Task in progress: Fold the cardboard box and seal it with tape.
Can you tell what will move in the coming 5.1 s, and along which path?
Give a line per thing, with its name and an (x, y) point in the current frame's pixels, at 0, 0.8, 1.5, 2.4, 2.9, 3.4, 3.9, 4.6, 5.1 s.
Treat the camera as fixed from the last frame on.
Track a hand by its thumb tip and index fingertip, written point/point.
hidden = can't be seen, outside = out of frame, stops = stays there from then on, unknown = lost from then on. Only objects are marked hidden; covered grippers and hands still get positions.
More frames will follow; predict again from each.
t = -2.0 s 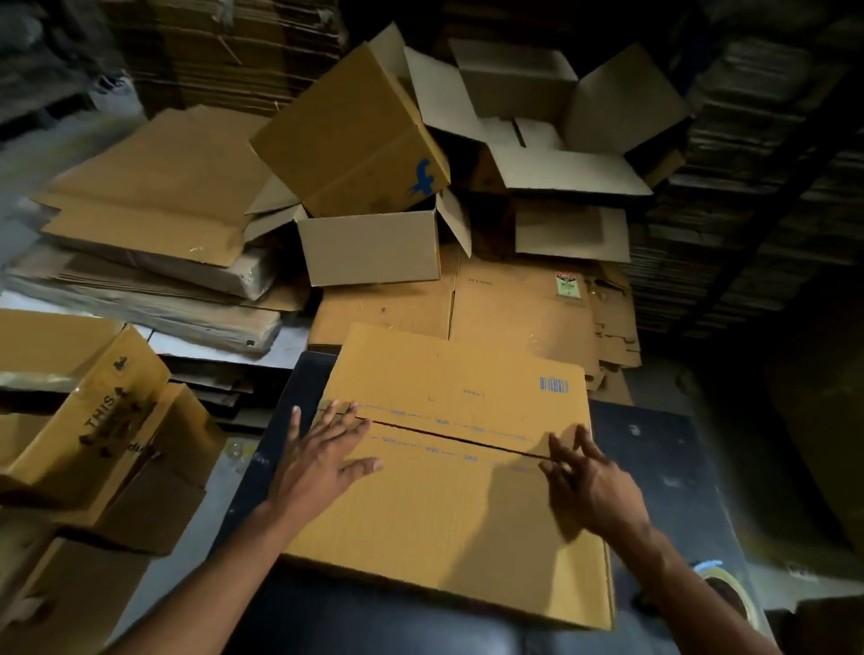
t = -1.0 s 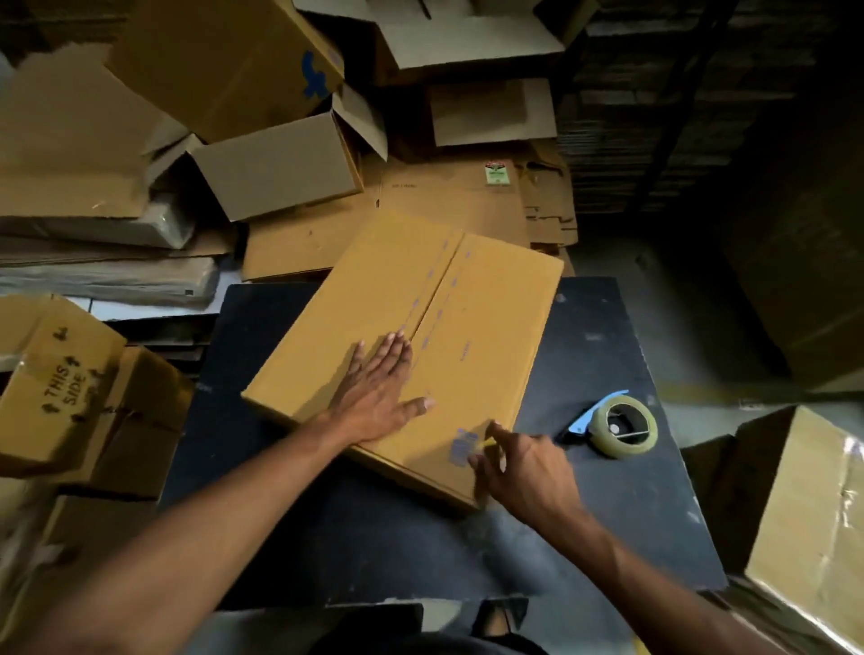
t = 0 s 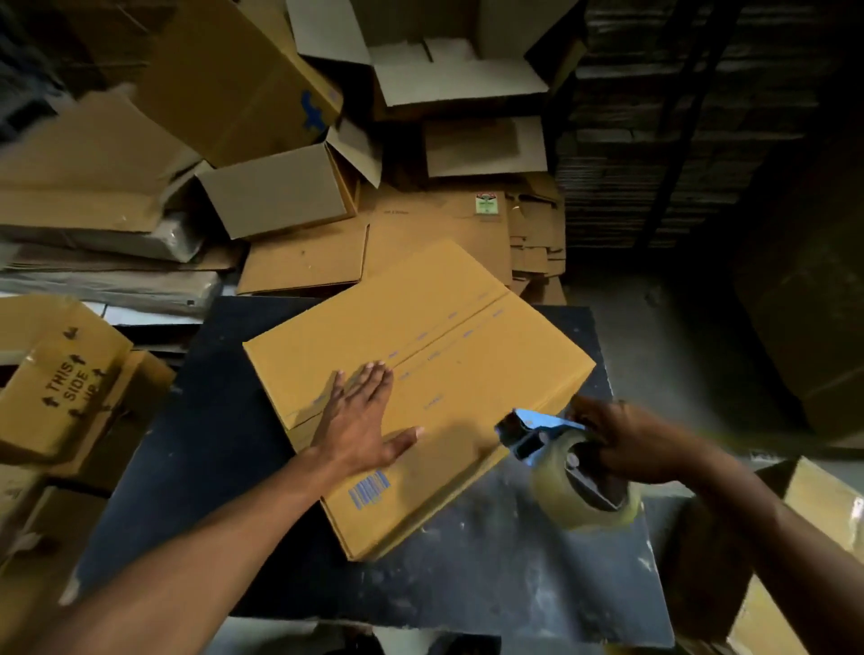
yellow-brown cardboard box with barcode: (419, 392) (462, 427) (470, 424) (470, 424) (470, 424) (470, 424) (470, 424) (470, 424) (462, 422)
blue tape dispenser with clear tape roll: (574, 466) (393, 374) (386, 377) (373, 343) (355, 391) (334, 408) (327, 409) (326, 409) (425, 385)
left hand: (421, 426)/(385, 366) (358, 453)/(335, 393) (316, 339)/(352, 367) (254, 342)/(272, 356) (259, 399)/(275, 412) (286, 432)/(301, 441) (296, 446)/(307, 463) (333, 453)/(300, 404) (338, 452)/(308, 403)
right hand: (581, 456)/(572, 435) (398, 399)/(404, 345) (396, 398)/(396, 351) (388, 366)/(374, 307) (375, 406)/(355, 362) (354, 415)/(331, 369) (347, 425)/(333, 377) (343, 421)/(309, 392) (448, 388)/(404, 365)

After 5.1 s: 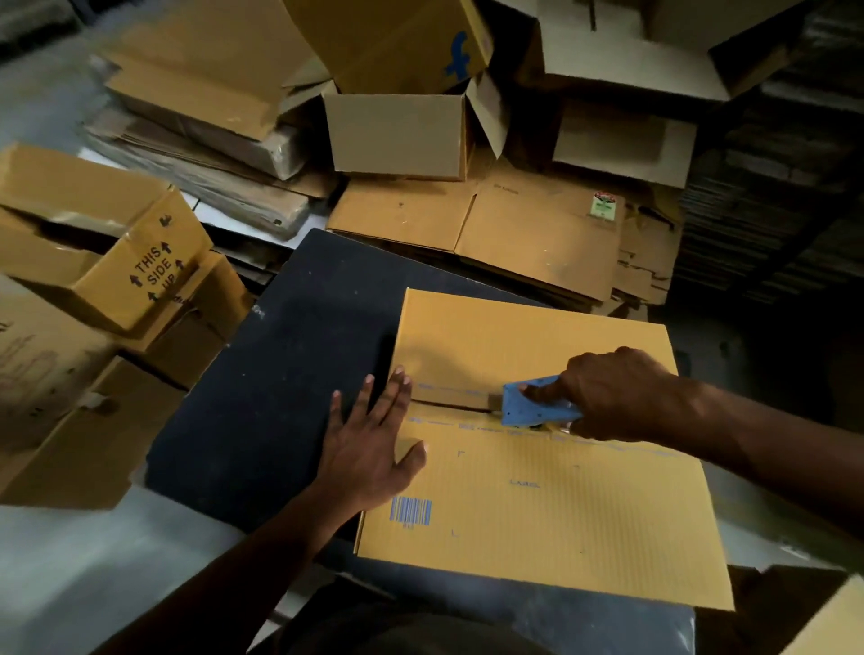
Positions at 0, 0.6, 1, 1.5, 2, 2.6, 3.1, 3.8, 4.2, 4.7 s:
yellow-brown cardboard box with barcode: (537, 439) (536, 441) (495, 439) (473, 435) (467, 423) stops
blue tape dispenser with clear tape roll: (537, 405) (531, 416) (489, 409) (521, 434) (590, 460) (587, 460) (594, 463) (648, 480) (708, 486) (687, 502)
left hand: (424, 438)/(403, 377) (471, 464)/(442, 387) (432, 453)/(416, 374) (408, 448)/(412, 376) (411, 449)/(413, 375) (532, 499)/(510, 409) (604, 539)/(566, 432) (658, 551)/(604, 445) (630, 533)/(605, 451) (637, 535)/(645, 455)
right hand: (560, 416)/(517, 375) (545, 422)/(522, 387) (504, 422)/(475, 380) (538, 437)/(518, 412) (600, 468)/(579, 429) (599, 468)/(578, 429) (613, 463)/(594, 433) (682, 487)/(650, 448) (737, 498)/(698, 450) (715, 510)/(682, 476)

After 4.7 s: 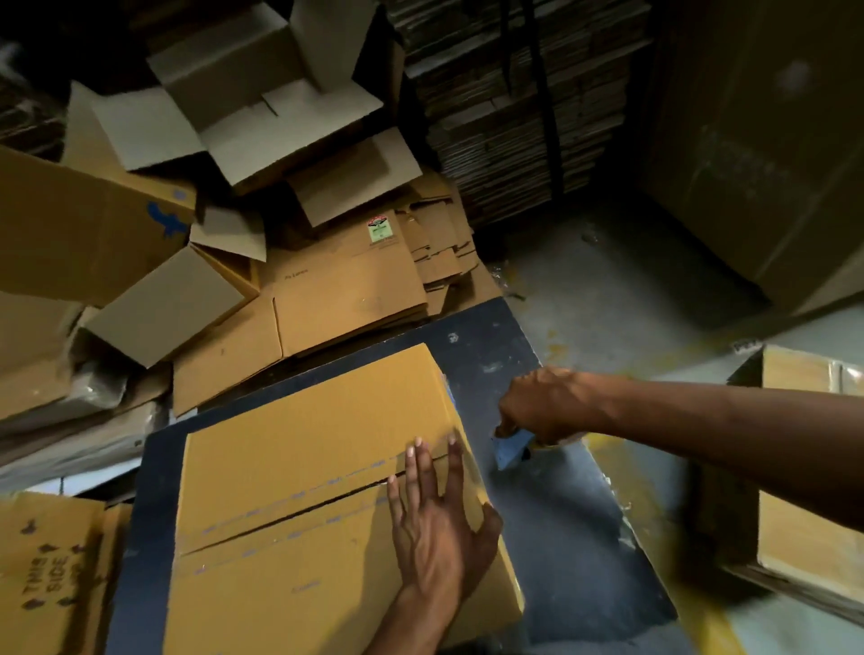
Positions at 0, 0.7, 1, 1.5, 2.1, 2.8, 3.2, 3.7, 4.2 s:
blue tape dispenser with clear tape roll: (518, 446) (555, 463) (533, 459) (540, 456) stops
left hand: (489, 512)/(451, 441) (499, 501)/(449, 433) (491, 491)/(449, 434) (462, 478)/(446, 436) (462, 482)/(446, 437) (314, 505)/(311, 472) (121, 581)/(112, 570) (197, 541)/(205, 532) (170, 551)/(190, 537)
right hand: (527, 442)/(496, 430) (544, 458)/(523, 437) (515, 448)/(513, 434) (490, 389)/(483, 390) (470, 422)/(471, 422) (336, 447)/(329, 432) (155, 525)/(168, 488) (181, 528)/(181, 496) (173, 524)/(184, 491)

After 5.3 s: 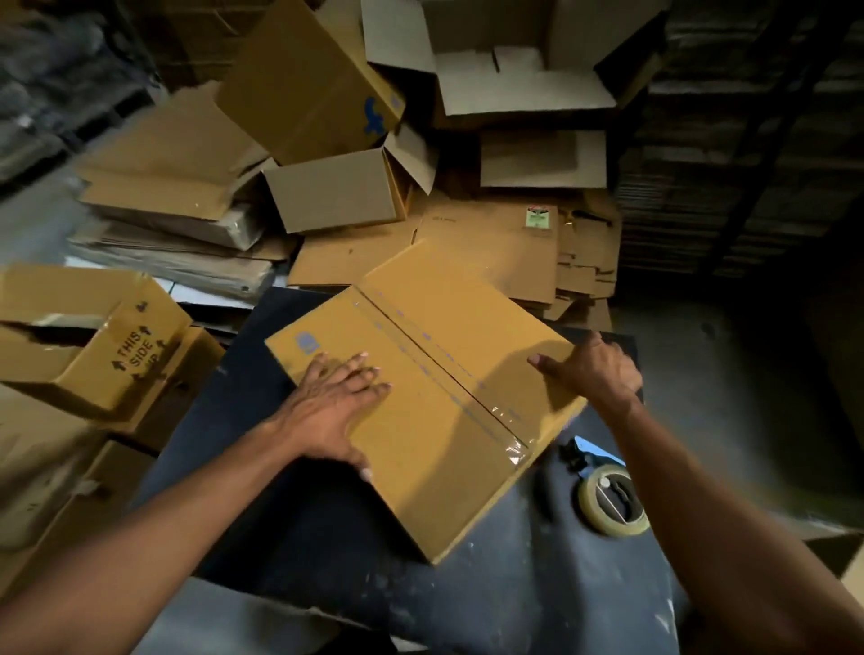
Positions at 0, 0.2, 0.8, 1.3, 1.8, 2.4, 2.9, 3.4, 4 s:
yellow-brown cardboard box with barcode: (432, 392) (456, 358) (445, 358) (438, 355) stops
blue tape dispenser with clear tape roll: (607, 492) (607, 492) (609, 513) (592, 548) (509, 484) (420, 419) (437, 438) (427, 440) (424, 440)
left hand: (376, 471)/(390, 377) (368, 397)/(369, 341) (474, 454)/(464, 400) (525, 500)/(512, 497) (447, 443)/(491, 478) (247, 438)/(255, 451) (286, 443)/(285, 457) (320, 457)/(321, 468) (325, 452)/(318, 412)
right hand: (529, 357)/(588, 354) (544, 361)/(611, 382) (610, 501)/(598, 474) (599, 541)/(603, 509) (542, 526)/(510, 450) (421, 439)/(381, 383) (433, 450)/(403, 402) (424, 448)/(393, 411) (420, 442)/(390, 407)

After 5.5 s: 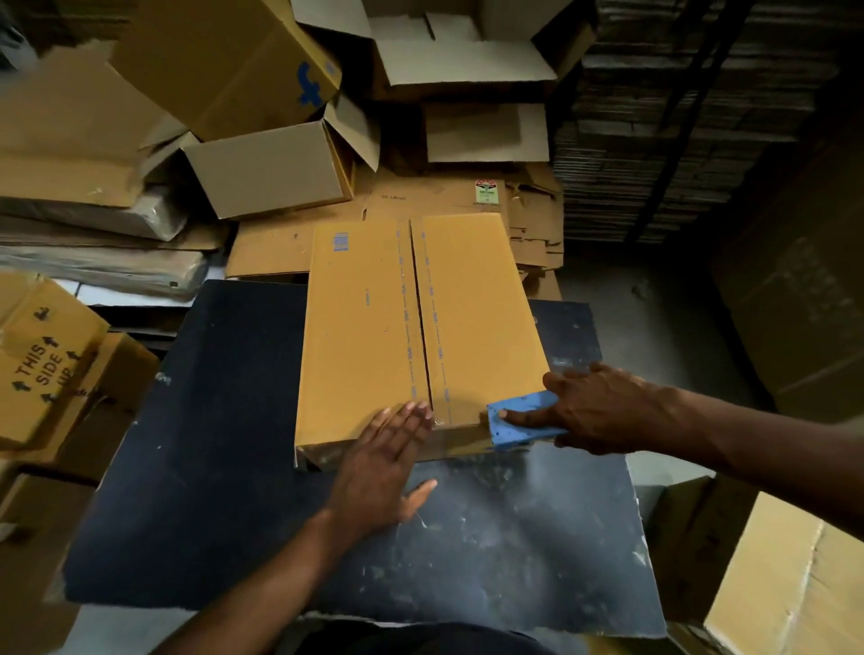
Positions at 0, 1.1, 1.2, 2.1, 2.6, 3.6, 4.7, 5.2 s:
blue tape dispenser with clear tape roll: (524, 420) (550, 429) (558, 423) (578, 441) (597, 445) (581, 470) (603, 473) (603, 473)
left hand: (437, 479)/(424, 410) (518, 499)/(505, 422) (515, 500)/(503, 423) (543, 463)/(541, 416) (554, 462)/(540, 420) (552, 407)/(536, 400) (554, 409)/(530, 400) (549, 397)/(534, 405)
right hand: (546, 441)/(495, 401) (583, 435)/(530, 410) (594, 434)/(540, 405) (593, 450)/(563, 430) (586, 457)/(578, 437) (582, 455)/(576, 443) (481, 469)/(549, 454) (564, 439)/(555, 428)

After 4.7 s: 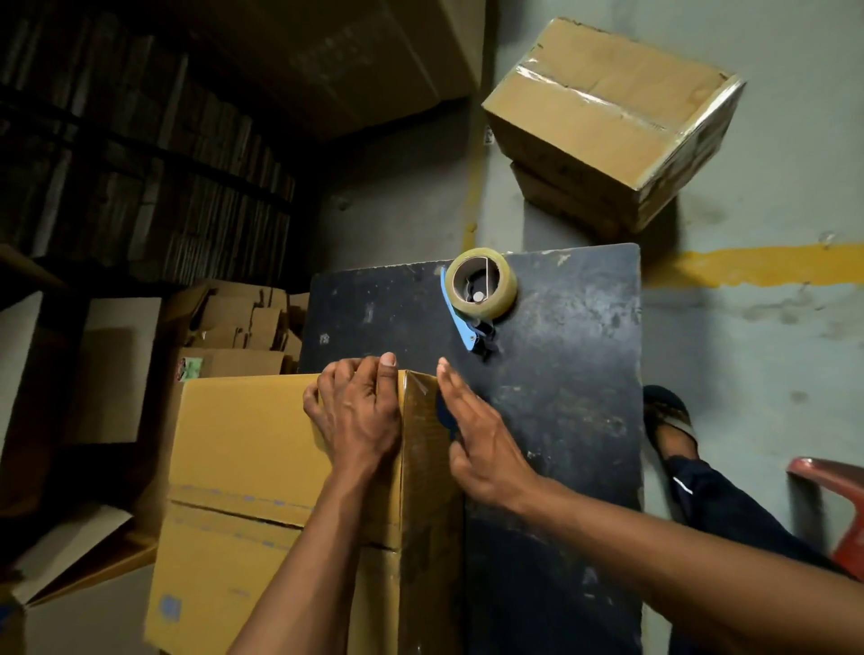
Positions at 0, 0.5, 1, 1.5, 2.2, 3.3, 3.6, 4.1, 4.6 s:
left hand: (383, 358)/(386, 373) (373, 360)/(391, 370) (371, 362)/(384, 370) (369, 360)/(386, 359) (325, 621)/(328, 596) outside outside outside outside
right hand: (461, 443)/(442, 363) (410, 358)/(401, 364) (401, 382)/(395, 370) (411, 369)/(400, 358) (392, 499)/(361, 433) outside outside outside/(352, 653) outside/(352, 654)

